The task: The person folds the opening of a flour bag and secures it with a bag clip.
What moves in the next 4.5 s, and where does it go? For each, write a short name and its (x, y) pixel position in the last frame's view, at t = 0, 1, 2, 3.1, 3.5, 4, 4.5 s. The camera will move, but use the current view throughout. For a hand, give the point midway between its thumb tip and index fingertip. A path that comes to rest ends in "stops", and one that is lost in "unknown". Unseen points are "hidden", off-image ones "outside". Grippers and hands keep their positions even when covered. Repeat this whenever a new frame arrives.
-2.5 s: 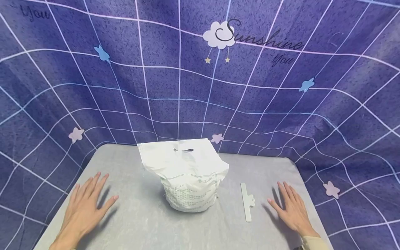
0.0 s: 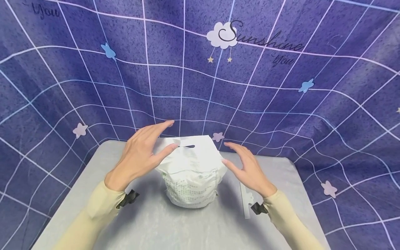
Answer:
left hand: (170, 134) (194, 138) (202, 140) (197, 140) (197, 141) (197, 142) (197, 144)
right hand: (220, 152) (218, 160) (216, 162) (219, 165) (220, 165) (223, 160) (220, 152)

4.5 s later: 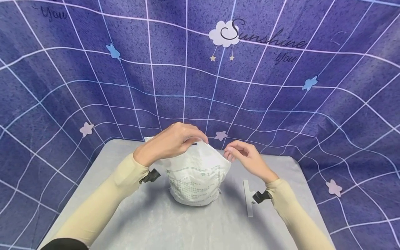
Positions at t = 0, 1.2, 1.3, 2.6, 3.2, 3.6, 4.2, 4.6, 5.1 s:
left hand: (200, 142) (197, 144) (198, 144) (208, 147) (201, 143) stops
right hand: (223, 150) (209, 155) (208, 155) (207, 155) (207, 156) (208, 156) (210, 159) (212, 162) (215, 164)

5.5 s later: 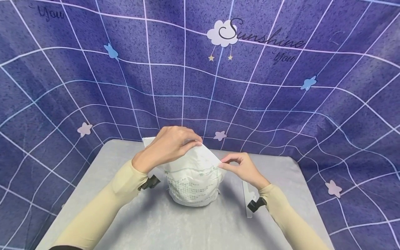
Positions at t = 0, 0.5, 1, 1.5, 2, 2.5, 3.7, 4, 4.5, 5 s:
right hand: (215, 165) (215, 165) (215, 165) (209, 151) (200, 148) (197, 147) (201, 150) (201, 152) (203, 154) (206, 156)

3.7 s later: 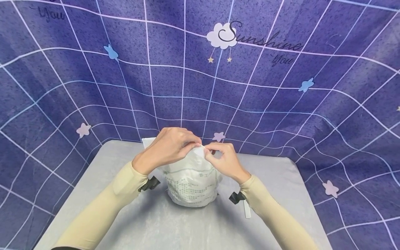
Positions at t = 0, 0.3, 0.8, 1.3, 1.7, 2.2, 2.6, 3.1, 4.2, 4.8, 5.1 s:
white flour bag: (191, 174) (190, 174) (191, 175) (191, 175) (191, 174) (191, 174) (191, 175) (191, 174) (176, 162) stops
left hand: (196, 146) (196, 146) (196, 145) (196, 145) (195, 146) (194, 145) (195, 145) (194, 145) (220, 162) (215, 164) (215, 164)
right hand: (200, 151) (200, 152) (203, 155) (206, 157) (208, 160) (211, 163) (214, 166) (216, 168) (218, 170) stops

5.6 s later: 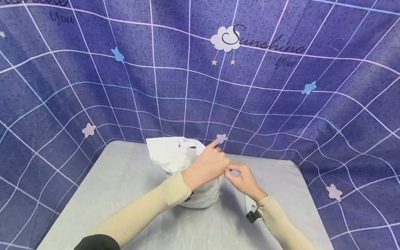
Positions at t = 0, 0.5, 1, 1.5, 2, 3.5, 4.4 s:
white flour bag: (179, 164) (179, 164) (196, 186) (196, 182) (195, 179) (195, 175) (195, 174)
left hand: (218, 165) (217, 164) (213, 162) (211, 160) (205, 155) (195, 147) (191, 140)

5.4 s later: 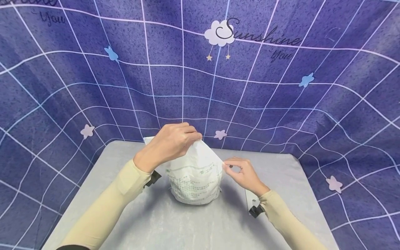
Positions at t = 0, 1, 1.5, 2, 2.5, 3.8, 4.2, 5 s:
right hand: (218, 166) (229, 165) (244, 172) (249, 179) (251, 188) (250, 194) stops

